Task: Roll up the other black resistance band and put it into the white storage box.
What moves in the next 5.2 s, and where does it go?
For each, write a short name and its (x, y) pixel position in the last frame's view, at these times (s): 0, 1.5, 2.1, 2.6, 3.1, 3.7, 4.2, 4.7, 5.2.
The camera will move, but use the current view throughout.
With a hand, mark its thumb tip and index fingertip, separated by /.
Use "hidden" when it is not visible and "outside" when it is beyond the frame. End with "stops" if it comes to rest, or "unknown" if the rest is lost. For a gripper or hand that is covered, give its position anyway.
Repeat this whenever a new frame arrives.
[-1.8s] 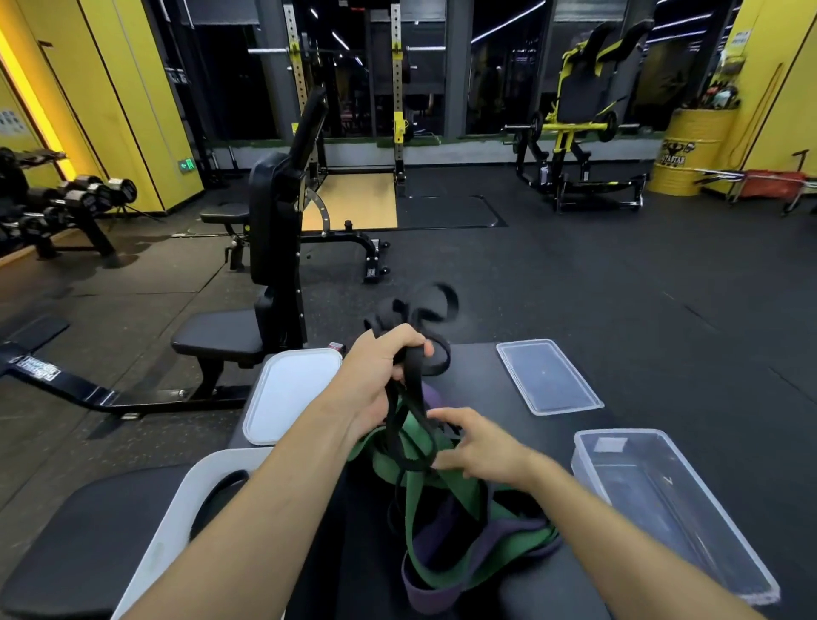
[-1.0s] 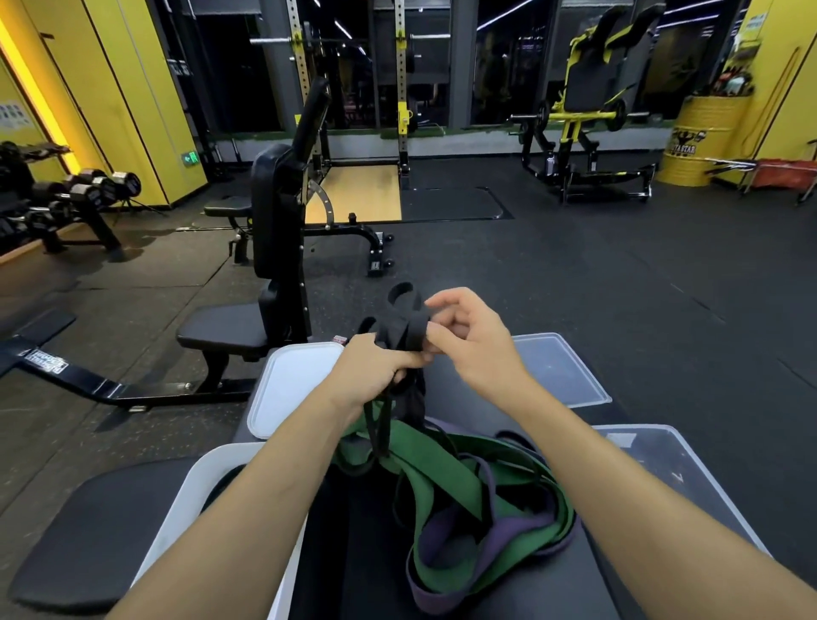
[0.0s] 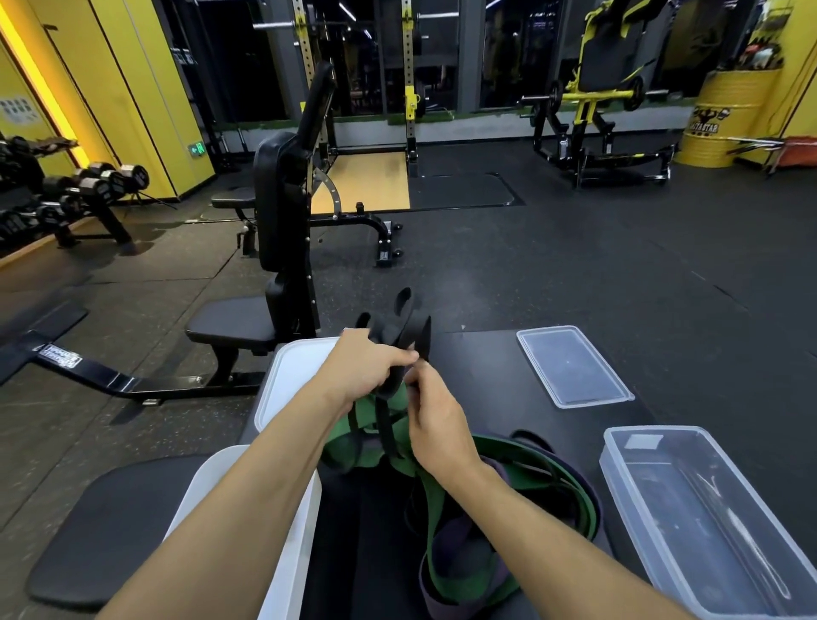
long black resistance band: (398, 348) (356, 385) (373, 362) (376, 373) (378, 395) (377, 415) (382, 418) (380, 427) (409, 468)
tangle of green and purple resistance bands: (492, 511) (477, 447) (493, 470) (494, 488) (508, 468) (526, 431) (510, 444) (519, 474) (519, 474)
left hand: (414, 359)/(407, 365) (388, 353)/(384, 358) (391, 335)/(396, 333) (396, 349)/(402, 344) (403, 369)/(408, 367) (400, 386)/(407, 384) (407, 390)/(406, 395) (414, 398)/(419, 397) (452, 491)/(441, 506)
right hand: (412, 394)/(399, 375) (507, 378)/(503, 360) (506, 404)/(507, 407) (509, 417)/(526, 414) (399, 586)/(382, 494) (458, 443)/(460, 414) (418, 567)/(440, 527) (443, 477)/(430, 496) (427, 410)/(438, 407)

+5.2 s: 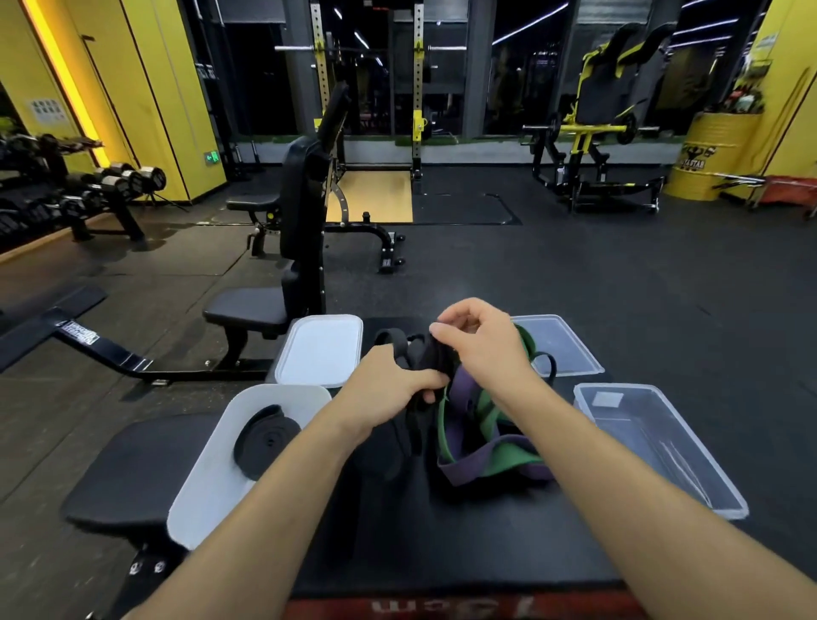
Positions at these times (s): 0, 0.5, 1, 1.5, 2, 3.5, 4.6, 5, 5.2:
long black resistance band: (416, 364) (442, 381) (531, 351) (483, 338) (487, 345) (555, 307) (479, 244) (477, 292) (490, 330)
left hand: (447, 378)/(439, 386) (475, 396)/(444, 401) (530, 370)/(456, 407) (512, 161)/(561, 228) (509, 210)/(528, 244) (527, 250)/(491, 254) (372, 137)/(370, 193) (443, 139)/(432, 190) (494, 153)/(492, 192)
right hand: (431, 327)/(439, 324) (446, 304)/(490, 331) (531, 184)/(497, 185) (537, 133)/(494, 132) (512, 231)/(510, 224) (509, 242)/(498, 287) (616, 222)/(546, 270) (533, 154)/(520, 176) outside/(472, 117)

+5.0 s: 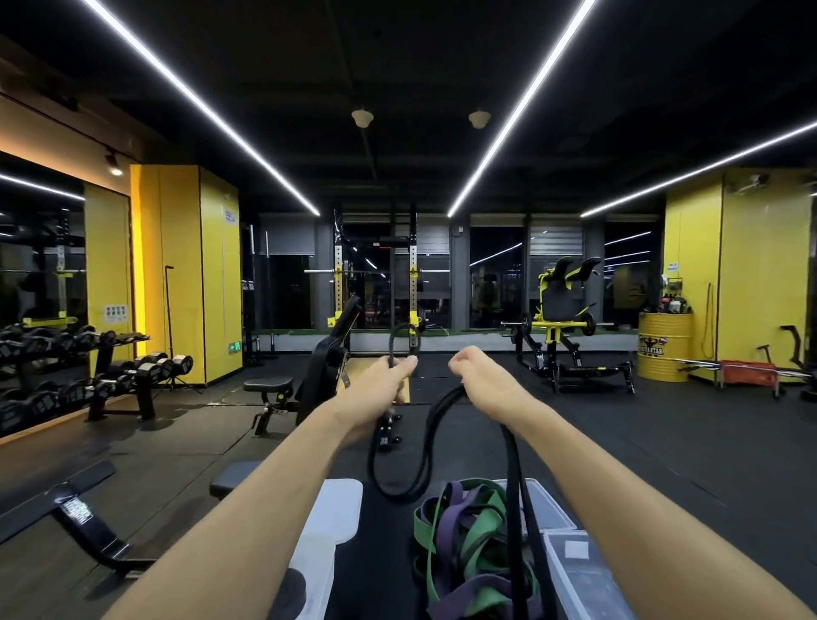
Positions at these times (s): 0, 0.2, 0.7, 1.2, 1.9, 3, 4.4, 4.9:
long black resistance band: (434, 422) (439, 438) (447, 415) (377, 375) (413, 405) (373, 389) (417, 413) (357, 383)
left hand: (414, 353)/(411, 373) (433, 359)/(437, 374) (455, 396)/(452, 414) (370, 314)/(365, 331) (416, 355)/(417, 381) (368, 333)/(366, 349) (435, 391)/(435, 409) (355, 349)/(360, 366)
right hand: (450, 359)/(449, 367) (440, 304)/(427, 344) (437, 321)/(423, 375) (445, 425)/(442, 481) (415, 389)/(414, 424) (429, 457)/(419, 499) (421, 372)/(422, 394) (454, 421)/(454, 425)

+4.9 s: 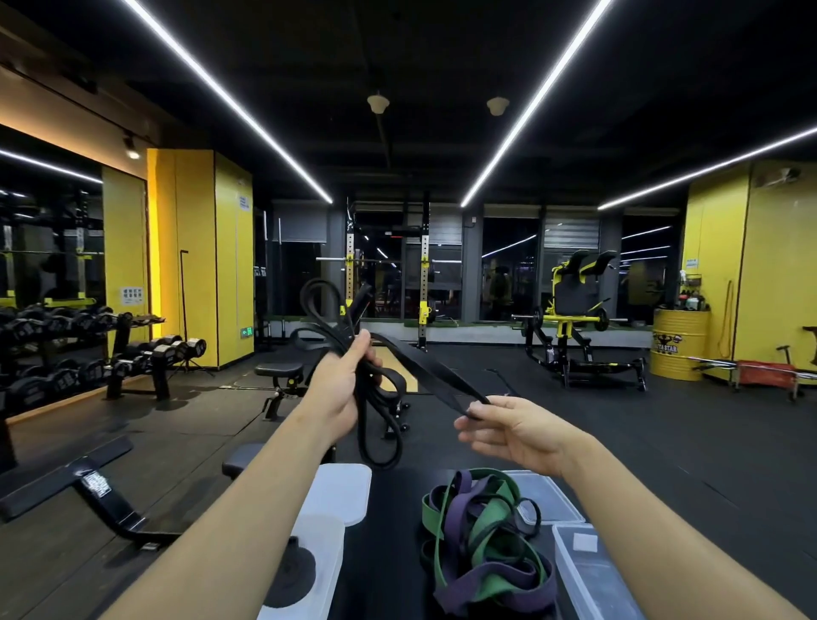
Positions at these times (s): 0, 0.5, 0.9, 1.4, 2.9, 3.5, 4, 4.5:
long black resistance band: (370, 368) (368, 384) (381, 411) (388, 481) (406, 489) (408, 476) (412, 493) (409, 513)
left hand: (369, 334)/(373, 351) (370, 361)/(375, 378) (389, 415)/(383, 410) (398, 466)/(392, 467) (415, 477)/(412, 440) (411, 485)/(395, 486) (410, 490)/(413, 466) (405, 501)/(409, 487)
right hand: (466, 410)/(466, 413) (502, 353)/(499, 370) (451, 428)/(455, 394) (423, 491)/(431, 463) (412, 491)/(409, 501) (407, 503)/(408, 513) (408, 510)/(398, 523) (406, 513)/(394, 527)

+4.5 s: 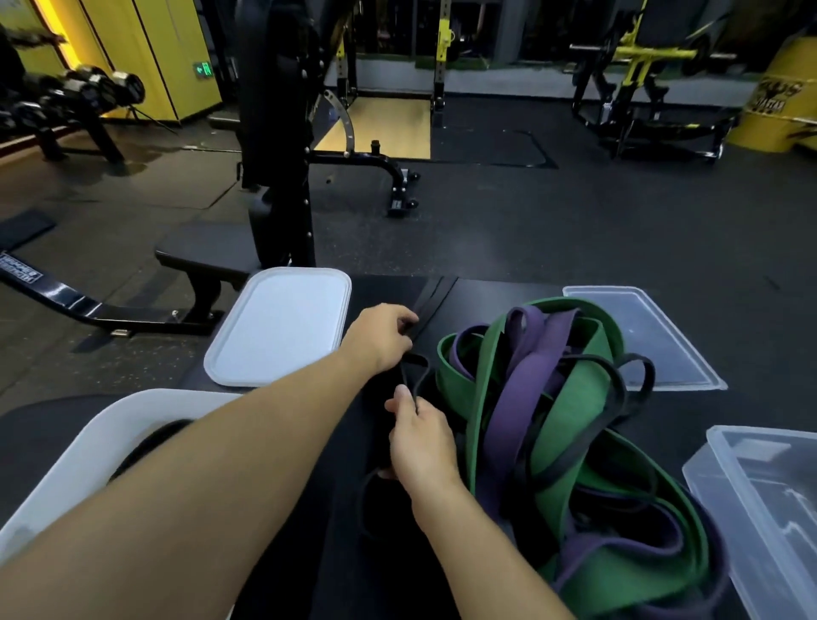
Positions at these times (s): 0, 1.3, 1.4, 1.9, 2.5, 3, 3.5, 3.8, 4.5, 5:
long black resistance band: (412, 368) (361, 559) (356, 567) (360, 549) (340, 588) outside outside outside outside outside
tangle of green and purple resistance bands: (568, 447) (568, 447) (563, 440) (542, 398) (545, 429) stops
left hand: (405, 340)/(414, 316) (372, 587)/(382, 573) (379, 594)/(379, 567) (358, 595)/(374, 554) (344, 593)/(363, 570) (356, 600)/(361, 609) outside outside outside outside
right hand: (404, 383)/(382, 401) outside/(448, 588) outside/(466, 558) (489, 488)/(504, 463) outside/(496, 607) outside outside outside outside outside

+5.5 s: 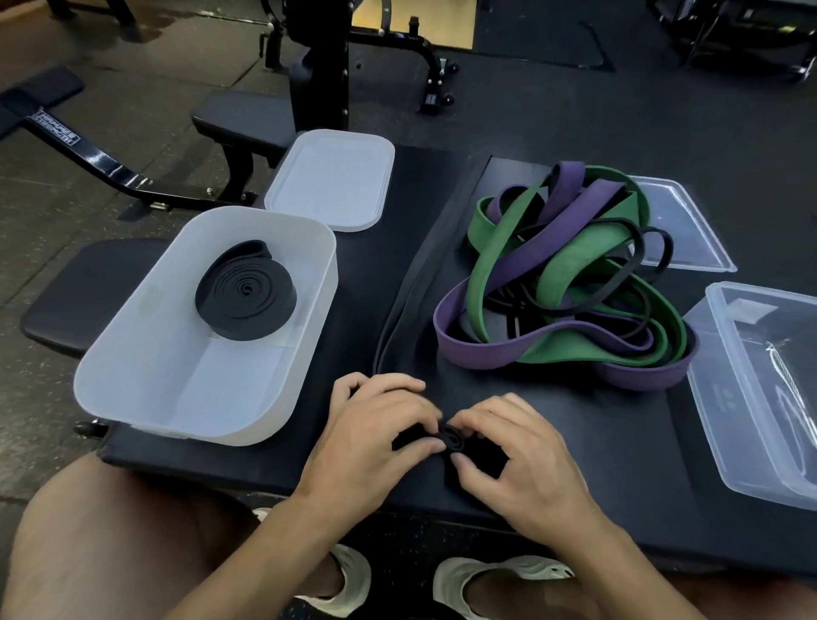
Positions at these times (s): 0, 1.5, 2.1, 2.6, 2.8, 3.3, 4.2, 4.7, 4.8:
long black resistance band: (451, 437) (457, 430) (454, 435) (456, 427) (457, 428) (452, 422) (434, 405) (436, 428) (431, 435)
left hand: (444, 442)/(436, 426) (434, 448)/(451, 440) (441, 446)/(444, 426) (438, 436)/(446, 421) (435, 435)/(447, 422) (428, 435)/(451, 414) (449, 419)/(415, 424) (442, 439)/(449, 401) (445, 444)/(436, 422)
right hand: (453, 457)/(451, 434) (473, 439)/(463, 409) (462, 450)/(448, 419) (470, 440)/(473, 418) (476, 429)/(474, 419) (433, 440)/(465, 418) (423, 438)/(446, 418) (428, 470)/(425, 432) (432, 470)/(424, 430)

